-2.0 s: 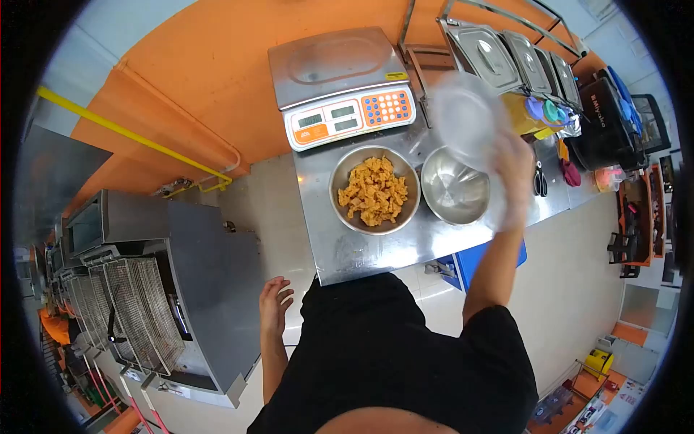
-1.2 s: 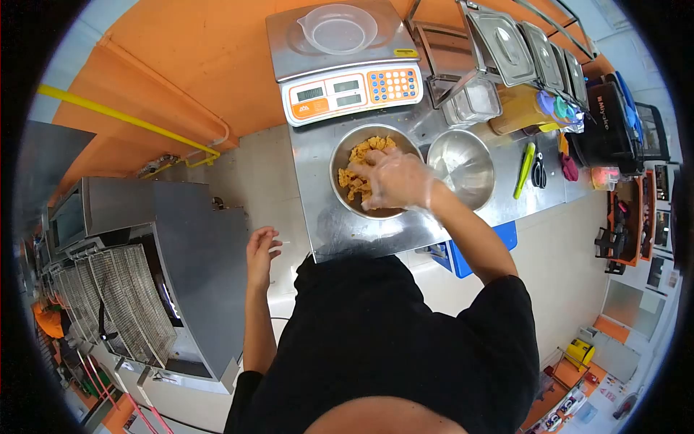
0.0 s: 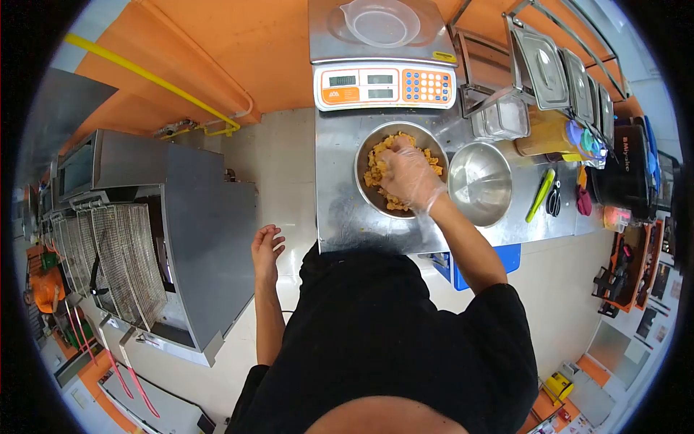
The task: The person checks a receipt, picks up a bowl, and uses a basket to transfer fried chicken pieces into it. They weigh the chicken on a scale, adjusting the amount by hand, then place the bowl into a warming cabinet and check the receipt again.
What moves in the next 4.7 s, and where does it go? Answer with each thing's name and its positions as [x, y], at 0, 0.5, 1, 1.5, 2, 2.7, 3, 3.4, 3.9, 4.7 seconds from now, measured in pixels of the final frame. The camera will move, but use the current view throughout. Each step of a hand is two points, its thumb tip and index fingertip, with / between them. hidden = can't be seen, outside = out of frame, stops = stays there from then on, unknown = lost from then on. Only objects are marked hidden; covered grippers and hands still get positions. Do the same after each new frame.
handful of fried chicken pieces: hidden hidden [391, 171] [439, 147] [388, 17] [380, 17] stops
left hand: [271, 230]/[274, 227] [270, 232]/[272, 230] [268, 237]/[271, 235] [266, 239]/[268, 238] [258, 243]/[260, 242] [274, 280]/[276, 279] [270, 273]/[272, 272] [276, 263]/[277, 262] [286, 284]/[288, 282] [283, 278]/[285, 277]
right hand: [389, 174]/[385, 159] [381, 179]/[377, 160] [386, 177]/[381, 170] [431, 145]/[430, 130] [379, 1]/outside [412, 93]/[412, 90] [384, 174]/[382, 164] [407, 29]/[402, 26] [401, 25]/[398, 15] [432, 24]/[435, 25]

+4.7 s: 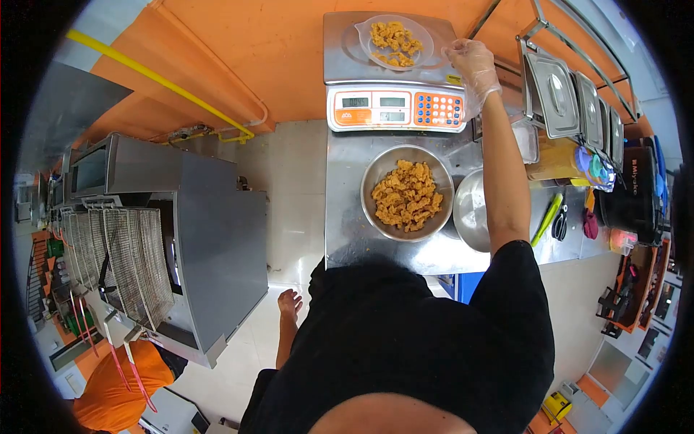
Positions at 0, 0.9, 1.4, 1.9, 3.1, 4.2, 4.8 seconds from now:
clear plastic container: [395, 42] [397, 44] [494, 182] [523, 232] [457, 96] [620, 297] hidden
steel bowl full of fried chicken: [407, 193] [407, 193] [407, 193] [407, 193] [392, 238] [562, 335] [622, 326]
handful of fried chicken pieces: [395, 42] [397, 44] [492, 179] [490, 224] [487, 213] [487, 213] hidden
left hand: [289, 289]/[291, 288] [291, 289]/[294, 286] [283, 275]/[285, 274] [358, 219]/[352, 207] [357, 260]/[356, 235] [552, 331]/[559, 315] [626, 311]/[622, 311]
right hand: [446, 47]/[449, 47] [429, 56]/[426, 67] [521, 199]/[518, 181] [506, 254]/[533, 231] [469, 121]/[469, 114] [551, 362]/[564, 359] [616, 335]/[618, 337]

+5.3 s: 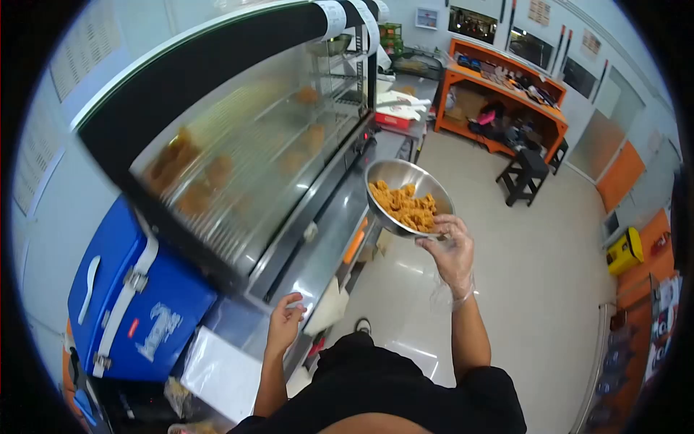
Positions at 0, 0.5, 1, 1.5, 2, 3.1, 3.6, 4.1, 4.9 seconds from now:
steel bowl full of fried chicken: [409, 199] [368, 46] [345, 41] [330, 44] [330, 44] hidden hidden hidden hidden
steel bowl with small fried chicken bits: hidden hidden hidden hidden [357, 31] [400, 223] outside hidden hidden
sliding glass cabinet door: [323, 117] [314, 106] [295, 110] [277, 125] [278, 123] [303, 176] hidden hidden hidden
left hand: [301, 306]/[299, 296] [371, 80]/[365, 72] [356, 75]/[345, 64] [345, 93]/[334, 78] [344, 91]/[335, 78] [414, 249]/[394, 255] outside unknown
right hand: [419, 242]/[433, 234] [389, 65]/[394, 58] [355, 45]/[352, 39] [353, 39]/[352, 31] [358, 35]/[356, 34] [440, 220]/[439, 215] outside unknown

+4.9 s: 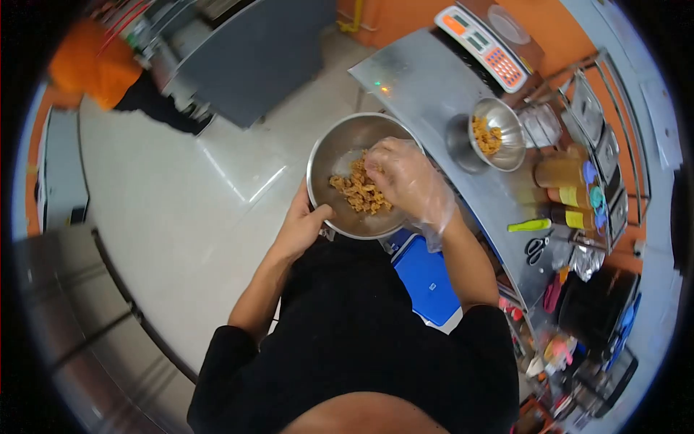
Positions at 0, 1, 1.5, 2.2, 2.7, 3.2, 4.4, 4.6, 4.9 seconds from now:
steel bowl with small fried chicken bits: [367, 176] [444, 39] [433, 40] [430, 38] [432, 36] [432, 36] [427, 31] stops
handful of small fried chicken bits: [376, 171] [453, 42] [505, 30] [505, 11] stops
left hand: [330, 211]/[328, 172] [415, 34]/[418, 30] [401, 34]/[407, 29] [399, 33]/[404, 28] [402, 34]/[407, 27] [402, 34]/[407, 27] [399, 30]/[401, 25] stops
right hand: [374, 171]/[373, 164] [456, 25]/[456, 26] [512, 21]/[514, 22] [478, 19]/[476, 16] [423, 31]/[426, 28] [415, 34]/[417, 33] [464, 14]/[464, 12] [444, 41]/[444, 36] [439, 39]/[439, 35]

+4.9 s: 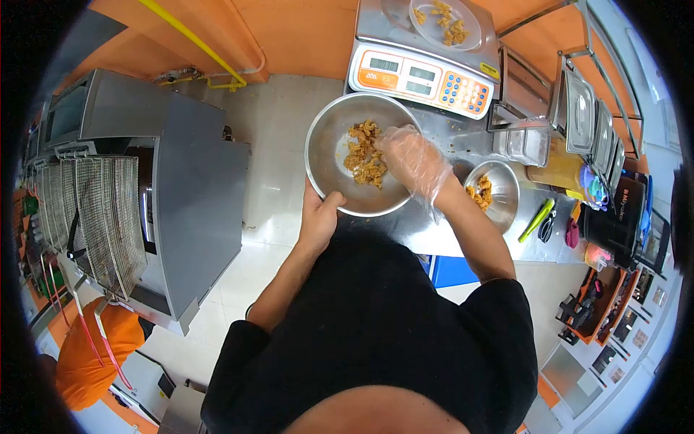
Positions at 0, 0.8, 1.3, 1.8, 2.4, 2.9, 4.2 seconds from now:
right hand: [389, 156]/[383, 145] [393, 169]/[389, 161] [397, 180]/[390, 174] [385, 160]/[382, 152] [365, 175]/[361, 165] [381, 191]/[382, 187] [383, 184]/[384, 175]

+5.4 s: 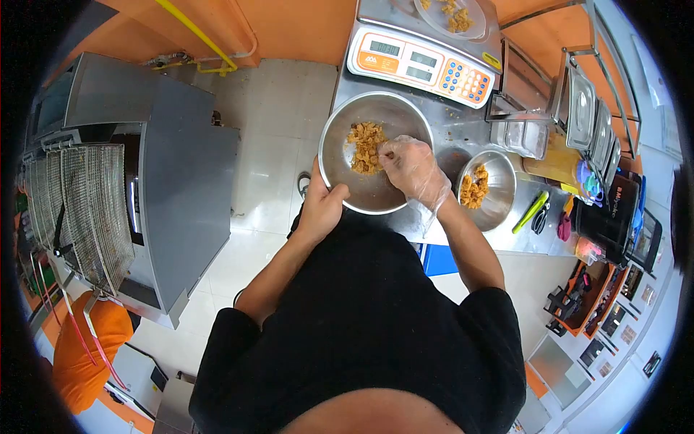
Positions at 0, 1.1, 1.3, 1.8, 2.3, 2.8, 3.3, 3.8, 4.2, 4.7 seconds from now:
steel bowl with small fried chicken bits: [376, 152] [374, 153] [373, 152] [365, 145] [356, 142] [363, 150] [393, 146] [398, 153] stops
left hand: [343, 189]/[335, 150] [341, 189]/[331, 152] [343, 189]/[331, 151] [336, 187]/[326, 149] [326, 188]/[316, 150] [334, 193]/[325, 156] [358, 177]/[353, 142] [366, 182]/[362, 148] stops
right hand: [385, 156]/[388, 157] [370, 164]/[363, 160] [365, 171]/[363, 167] [443, 39]/[443, 34] [503, 16]/[500, 8] [378, 154]/[378, 150] [377, 157]/[379, 151] [412, 168]/[413, 159] [419, 162]/[418, 150] [410, 145]/[410, 137]

